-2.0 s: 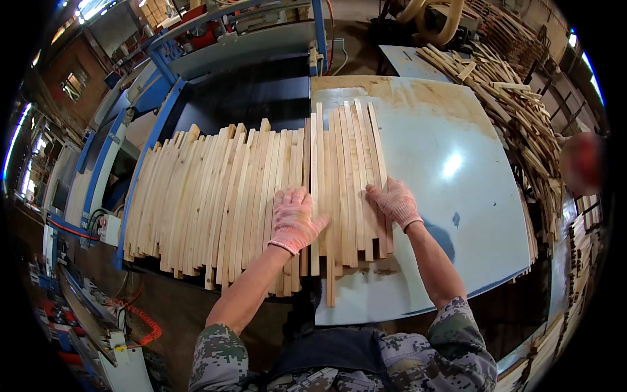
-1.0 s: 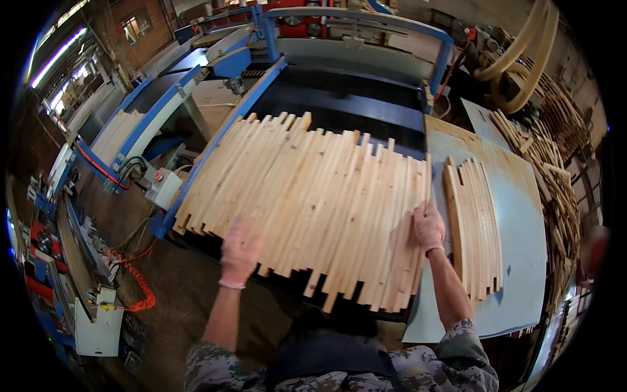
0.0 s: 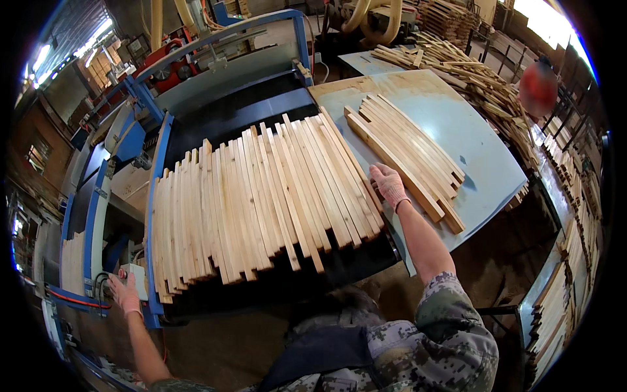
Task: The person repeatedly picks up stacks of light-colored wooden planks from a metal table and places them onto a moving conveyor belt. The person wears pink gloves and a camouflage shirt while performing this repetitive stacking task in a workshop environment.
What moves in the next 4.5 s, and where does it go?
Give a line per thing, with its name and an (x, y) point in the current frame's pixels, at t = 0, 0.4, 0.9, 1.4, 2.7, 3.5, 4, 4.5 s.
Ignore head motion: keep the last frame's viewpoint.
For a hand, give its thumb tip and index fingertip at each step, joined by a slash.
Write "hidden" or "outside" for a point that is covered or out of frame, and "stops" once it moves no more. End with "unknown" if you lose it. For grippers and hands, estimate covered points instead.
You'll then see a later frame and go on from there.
large bundle of wooden strips: hidden hidden hidden hidden (549, 308) (549, 308) (543, 308) (519, 298)
left hand: (131, 275)/(112, 273) (250, 325)/(258, 326) (293, 358)/(289, 357) (277, 329)/(278, 329) (399, 276)/(395, 279) (501, 258)/(495, 258) (526, 278)/(520, 267) (537, 265)/(527, 257)
right hand: (372, 167)/(373, 166) (377, 165)/(374, 164) (378, 167)/(376, 163) (370, 181)/(375, 172) (464, 337)/(460, 338) (502, 346)/(497, 357) (528, 348)/(527, 357) (530, 340)/(530, 344)

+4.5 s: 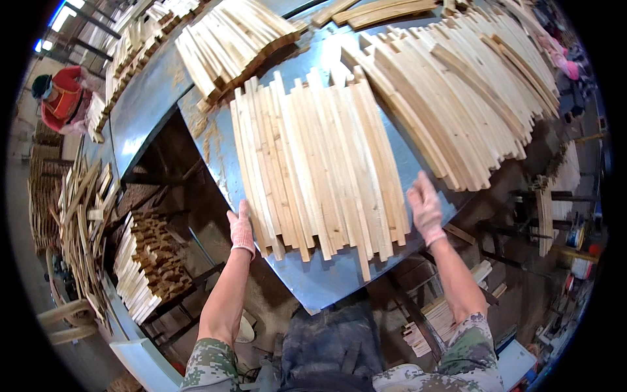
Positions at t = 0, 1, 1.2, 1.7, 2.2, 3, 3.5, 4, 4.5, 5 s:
large bundle of wooden strips: (315, 169) (291, 238) (285, 249) (214, 301) (159, 369) (154, 382) outside outside outside outside
left hand: (242, 200)/(234, 208) (257, 278)/(267, 268) (263, 291)/(268, 276) (229, 348)/(229, 327) outside outside outside outside outside outside
right hand: (409, 194)/(419, 176) (360, 235)/(365, 219) (366, 242)/(366, 226) (296, 262)/(295, 236) (153, 342)/(152, 324) (132, 351)/(131, 346) (135, 366)/(136, 363) (151, 377)/(150, 371) (143, 372)/(142, 355) (140, 359)/(141, 344)

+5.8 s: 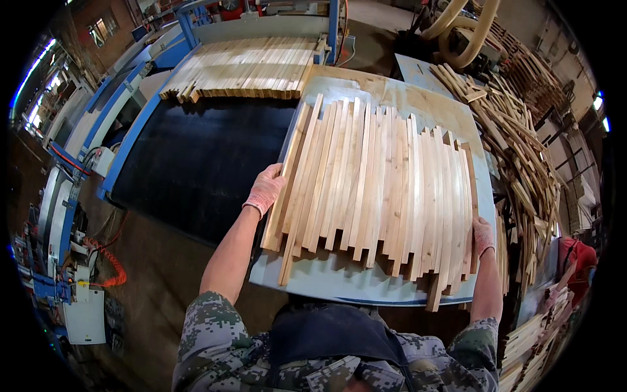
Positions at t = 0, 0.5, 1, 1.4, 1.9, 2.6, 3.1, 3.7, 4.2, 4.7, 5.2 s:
flat wooden plank with a dark knot: (285, 176) (279, 158) (328, 177) (337, 170) (334, 166) (320, 168) (322, 171) (323, 166) (330, 161) (315, 176) (319, 183)
flat yellowish wooden plank: (473, 208) (466, 159) (351, 163) (366, 164) (361, 157) (339, 158) (341, 161) (344, 156) (350, 155) (333, 166) (341, 169)
left hand: (291, 178)/(288, 166) (282, 162)/(283, 157) (347, 189)/(340, 175) (360, 197)/(351, 181) (358, 186)/(350, 174) (343, 158)/(332, 145) (350, 170)/(342, 156) (347, 160)/(337, 146) (353, 151)/(342, 141) (335, 156)/(325, 143) (339, 159)/(331, 146)
right hand: (476, 217)/(472, 219) (465, 190)/(458, 187) (355, 218)/(354, 197) (360, 235)/(362, 205) (358, 241)/(360, 206) (353, 256)/(353, 220) (353, 259)/(354, 228) (357, 257)/(356, 225) (360, 253)/(358, 217) (351, 256)/(350, 225) (354, 257)/(348, 226)

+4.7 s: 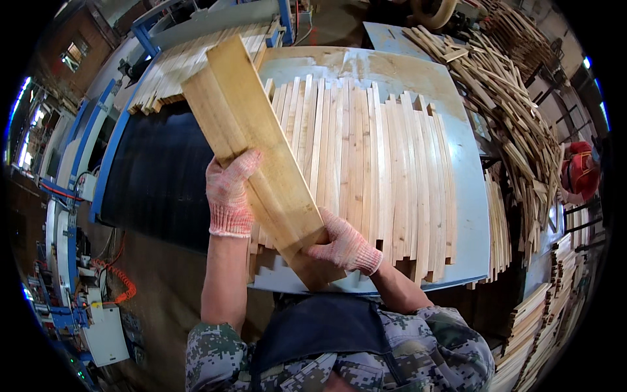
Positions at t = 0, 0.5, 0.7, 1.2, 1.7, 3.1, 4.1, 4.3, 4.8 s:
small bundle of wooden strips: (299, 132) (299, 132) (299, 132) (299, 132) (299, 132) (253, 160) (198, 162) (180, 157) (160, 136)
large bundle of wooden strips: (392, 181) (392, 181) (392, 181) (392, 181) (392, 181) (353, 174) (291, 177) (251, 172) (212, 188)
flat wooden plank with a dark knot: (240, 176) (247, 183) (256, 172) (209, 173) (243, 168) hidden hidden hidden hidden
flat yellowish wooden plank: (274, 157) (281, 160) (290, 155) (449, 139) (470, 195) hidden hidden hidden hidden
left hand: (253, 152)/(250, 138) (260, 155)/(256, 141) (275, 168)/(271, 151) (216, 167)/(219, 168) (245, 155)/(244, 159) (264, 169)/(237, 157) (211, 171)/(188, 166) (197, 173)/(175, 170) (157, 149)/(153, 142)
right hand: (306, 250)/(304, 217) (308, 252)/(299, 219) (307, 247)/(300, 213) (448, 173)/(445, 172) (469, 205)/(471, 211) (444, 165)/(444, 180) (351, 178)/(359, 182) (302, 176)/(309, 171) (233, 241)/(241, 242)

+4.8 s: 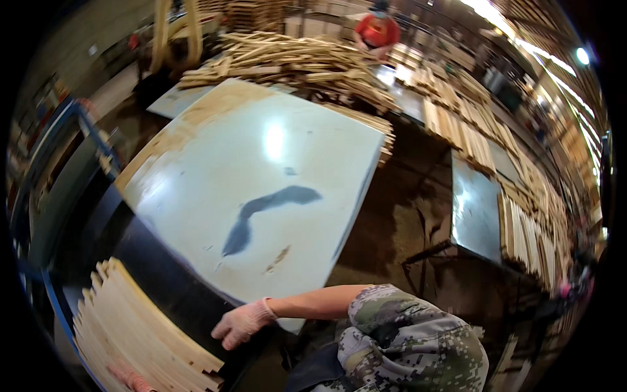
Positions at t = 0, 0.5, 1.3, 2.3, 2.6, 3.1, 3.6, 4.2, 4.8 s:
medium bundle of wooden strips: hidden (454, 128) (454, 128) (446, 129) (444, 128) (443, 125) (441, 124) (441, 122) (430, 106)
left hand: (113, 359)/(105, 357) (329, 251)/(332, 240) (403, 185)/(398, 188) (425, 133)/(414, 133) (425, 134)/(414, 132) (423, 128)/(412, 126) (424, 129)/(412, 126) (432, 123)/(421, 121) (426, 108)/(411, 104)
right hand: (216, 351)/(222, 346) (385, 300)/(378, 296) (443, 235)/(440, 238) (461, 155)/(468, 159) (456, 151)/(455, 154) (457, 141)/(452, 145) (454, 141)/(450, 145) (448, 130)/(450, 139) (438, 114)/(438, 117)

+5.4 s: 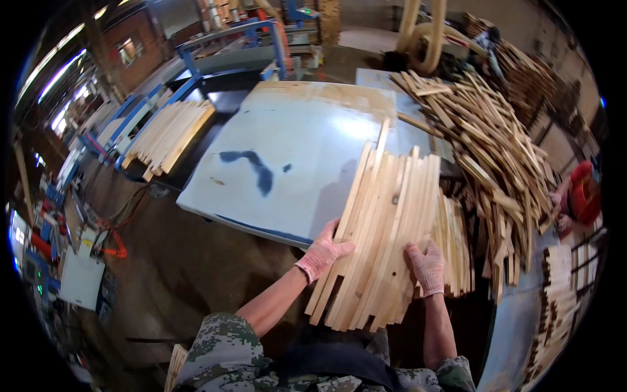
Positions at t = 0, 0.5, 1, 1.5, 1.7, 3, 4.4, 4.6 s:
medium bundle of wooden strips: (380, 235) (283, 158) (210, 122) (172, 118) (174, 116) (171, 131) (141, 117) (141, 117)
narrow bunch of a few wooden strips: hidden hidden hidden (220, 140) (222, 140) (230, 139) stops
left hand: (355, 245)/(344, 221) (288, 182)/(268, 173) (235, 160)/(222, 147) (211, 146)/(207, 136) (212, 148)/(212, 138) (210, 152)/(214, 140) (128, 144)/(123, 141) (128, 148)/(136, 148)
right hand: (410, 246)/(416, 240) (326, 198)/(333, 191) (252, 161)/(260, 157) (218, 141)/(229, 140) (217, 138)/(240, 126) (194, 178)/(210, 169) (234, 181)/(253, 166) (232, 186)/(249, 171)

